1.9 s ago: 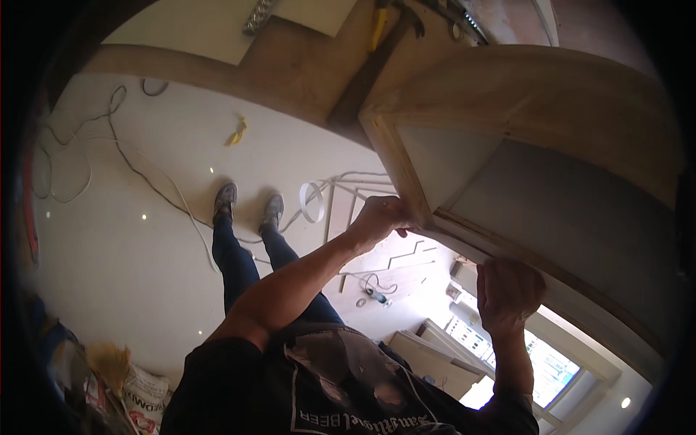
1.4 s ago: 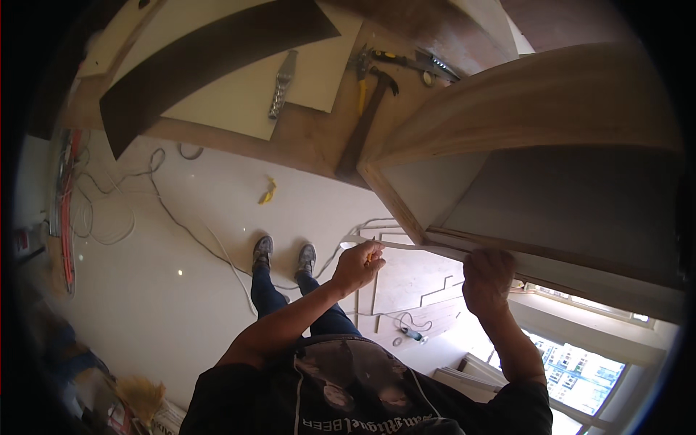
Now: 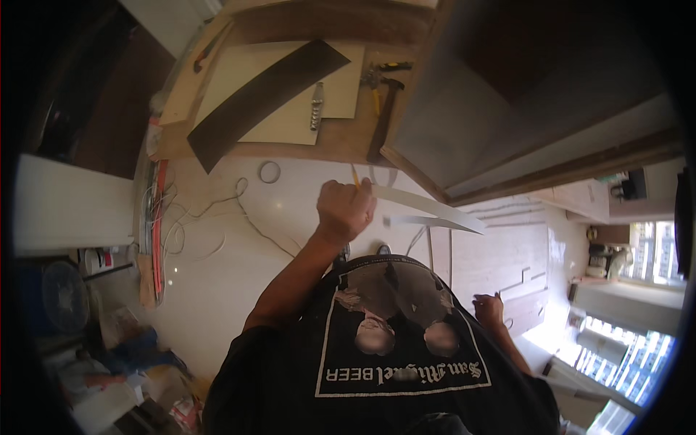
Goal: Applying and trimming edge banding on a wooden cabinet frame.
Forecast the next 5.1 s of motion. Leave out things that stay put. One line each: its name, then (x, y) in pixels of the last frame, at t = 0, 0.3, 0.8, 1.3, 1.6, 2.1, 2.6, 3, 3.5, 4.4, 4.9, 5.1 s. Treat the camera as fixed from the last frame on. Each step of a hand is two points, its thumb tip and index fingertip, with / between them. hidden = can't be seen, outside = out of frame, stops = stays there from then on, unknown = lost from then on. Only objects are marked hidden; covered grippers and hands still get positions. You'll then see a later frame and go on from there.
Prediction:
white edge banding strip: (430, 207) (437, 231) (412, 193) (403, 200) (398, 211) (391, 207) (404, 190) (394, 200) (442, 212) (450, 259) (442, 250) (443, 249)
yellow-handled tin snips: (374, 87) (374, 87) (374, 87) (374, 87) (371, 82) (366, 74) (348, 163) (403, 235) (429, 255) (387, 250) stops
yellow pencil: (356, 176) (413, 195) (354, 118) (321, 80) stops
left hand: (365, 193)/(369, 182) (413, 211)/(418, 204) (358, 161)/(359, 145) (367, 94)/(363, 93) (386, 101)/(378, 102) (357, 77)/(361, 82) (312, 167)/(333, 177) (377, 257)/(379, 249) (399, 288)/(426, 252) (354, 250)/(373, 227) (358, 253)/(376, 233) (357, 254)/(374, 233)
right hand: (475, 302)/(474, 296) (467, 244)/(469, 233) (432, 219)/(431, 225) (417, 231)/(414, 236) (411, 241)/(407, 247) (404, 234)/(402, 240) (401, 208)/(395, 213) (403, 215)/(398, 217) (417, 243)/(419, 231) (439, 277)/(447, 255) (434, 275)/(442, 252) (436, 274)/(438, 254)

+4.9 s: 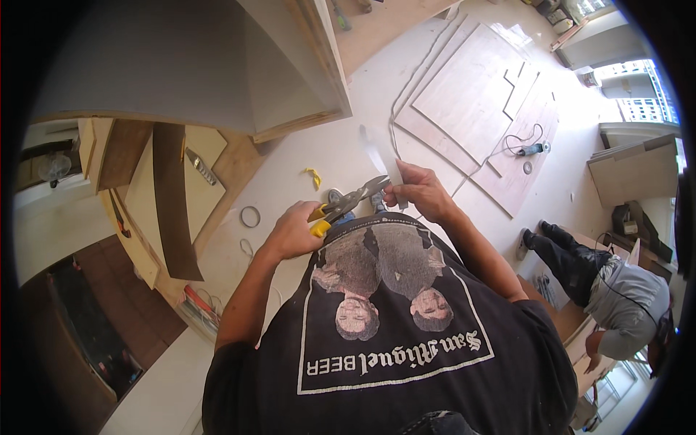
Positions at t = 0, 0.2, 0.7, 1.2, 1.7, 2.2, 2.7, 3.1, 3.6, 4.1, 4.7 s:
white edge banding strip: (378, 161) (377, 161) (372, 168) (369, 172) (366, 174) (362, 176) (360, 178) (371, 180) (414, 188) (463, 183) outside
yellow-handled tin snips: (344, 204) (343, 206) (346, 211) (342, 214) (340, 217) (336, 218) (335, 216) (338, 210) (328, 204) (297, 239) (294, 244)
curled white edge banding length: hidden hidden hidden hidden hidden hidden hidden hidden (383, 183) (435, 153) hidden
left hand: (321, 235)/(319, 203) (321, 236)/(319, 206) (325, 240)/(322, 210) (326, 245)/(321, 213) (323, 245)/(322, 219) (322, 245)/(316, 226) (318, 243)/(310, 224) (319, 236)/(311, 223) (317, 237)/(307, 227) (308, 258)/(302, 260) (312, 261)/(309, 259)
right hand: (394, 189)/(383, 161) (393, 188)/(379, 168) (388, 199)/(372, 174) (386, 203)/(368, 177) (383, 206)/(364, 182) (380, 203)/(366, 172) (378, 204)/(357, 174) (382, 199)/(361, 173) (415, 178)/(405, 169) (486, 155)/(482, 147) outside

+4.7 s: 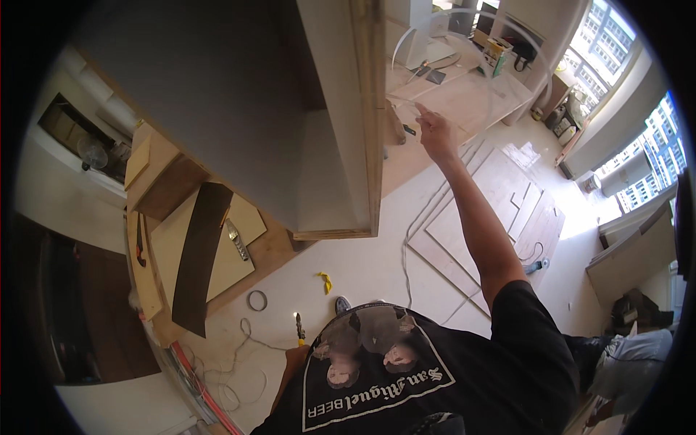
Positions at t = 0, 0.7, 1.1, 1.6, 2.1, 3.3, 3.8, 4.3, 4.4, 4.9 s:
white edge banding strip: (411, 107) (460, 178) (462, 296) (399, 279) (364, 299) (390, 257) (370, 165) (349, 90) (352, 92) (352, 103)
yellow-handled tin snips: (300, 332) (298, 322) (287, 284) (271, 213) stops
left hand: (313, 351)/(310, 349) (311, 348)/(306, 346) (305, 303)/(296, 305) (287, 219)/(283, 231) (344, 281)/(336, 268) (371, 279)/(372, 291) (342, 231)/(351, 209) (352, 185)/(355, 156) (357, 184)/(361, 155) (361, 165)/(366, 131)
right hand: (422, 120)/(416, 105) (483, 186)/(485, 175) (477, 268)/(481, 263) (424, 310)/(427, 300) (395, 287)/(392, 284) (402, 253)/(402, 250) (374, 117)/(382, 100) outside outside unknown

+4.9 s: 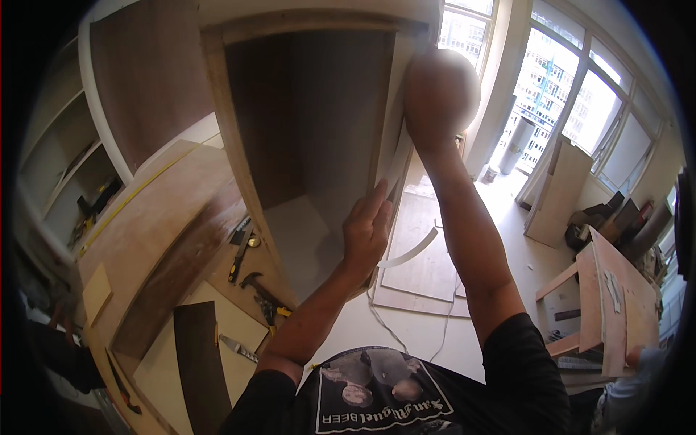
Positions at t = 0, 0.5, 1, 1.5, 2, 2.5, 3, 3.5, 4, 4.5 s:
white edge banding strip: (398, 158) (399, 155) (397, 175) (395, 171) (397, 163) (400, 158) (395, 178) (389, 206) (387, 217) (382, 233)
left hand: (387, 205)/(384, 181) (392, 200)/(386, 176) (390, 228)/(387, 204) (379, 222)/(380, 207) (390, 208)/(386, 196) (389, 205)/(387, 193) (395, 205)/(393, 199) (378, 168)/(355, 154) (410, 134)/(379, 121) (403, 134)/(377, 123)
right hand: (421, 59)/(429, 48) (421, 43)/(426, 43) (427, 38)/(428, 48) (422, 31)/(427, 45) (416, 30)/(425, 48) (408, 110)/(422, 93) (395, 191)/(397, 180) stops

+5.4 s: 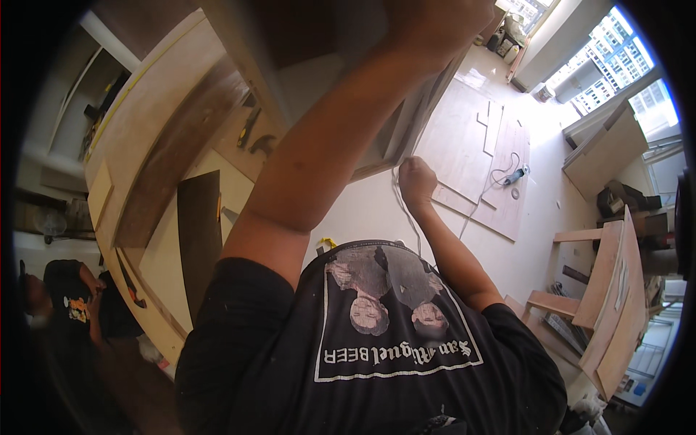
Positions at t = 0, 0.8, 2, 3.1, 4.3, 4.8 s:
white edge banding strip: (424, 120) hidden outside outside (474, 139) (543, 179)
left hand: outside outside outside (483, 40)/outside (460, 169)/(455, 181) (366, 222)/(364, 227)
right hand: (405, 160)/(407, 161) (401, 158)/(405, 166) (454, 108)/(453, 110) outside (504, 107)/(475, 99) unknown

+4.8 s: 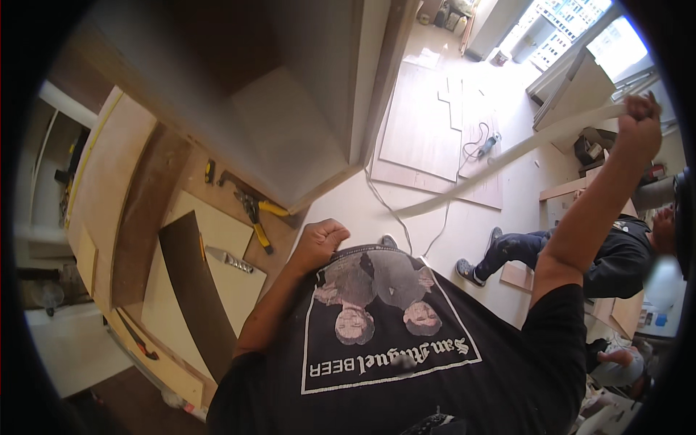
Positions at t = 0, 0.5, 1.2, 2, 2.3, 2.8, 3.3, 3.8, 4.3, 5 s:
white edge banding strip: (517, 150) (410, 135) (350, 228) (394, 232) (411, 242) (395, 229) (405, 226) (376, 219) (379, 219) (381, 220)
yellow-handled tin snips: (253, 209) (253, 209) (253, 209) (266, 226) (264, 228) (255, 221) (246, 227) (235, 227) (242, 227) (241, 227)
left hand: (346, 233)/(345, 238) (348, 231)/(340, 213) (338, 230)/(340, 230) (258, 192)/(250, 199) (252, 193)/(244, 197) (247, 192)/(243, 195) (237, 210)/(238, 210) (233, 236)/(231, 239) (247, 241)/(239, 239) (258, 238)/(248, 238)
right hand: (647, 97)/(648, 93) (420, 164)/(410, 172) (369, 246)/(371, 253) (395, 249)/(401, 257) (402, 263)/(406, 258) (395, 248)/(394, 246) (394, 249)/(396, 240) (373, 237)/(373, 233) (383, 237)/(381, 229) (384, 231)/(388, 233)

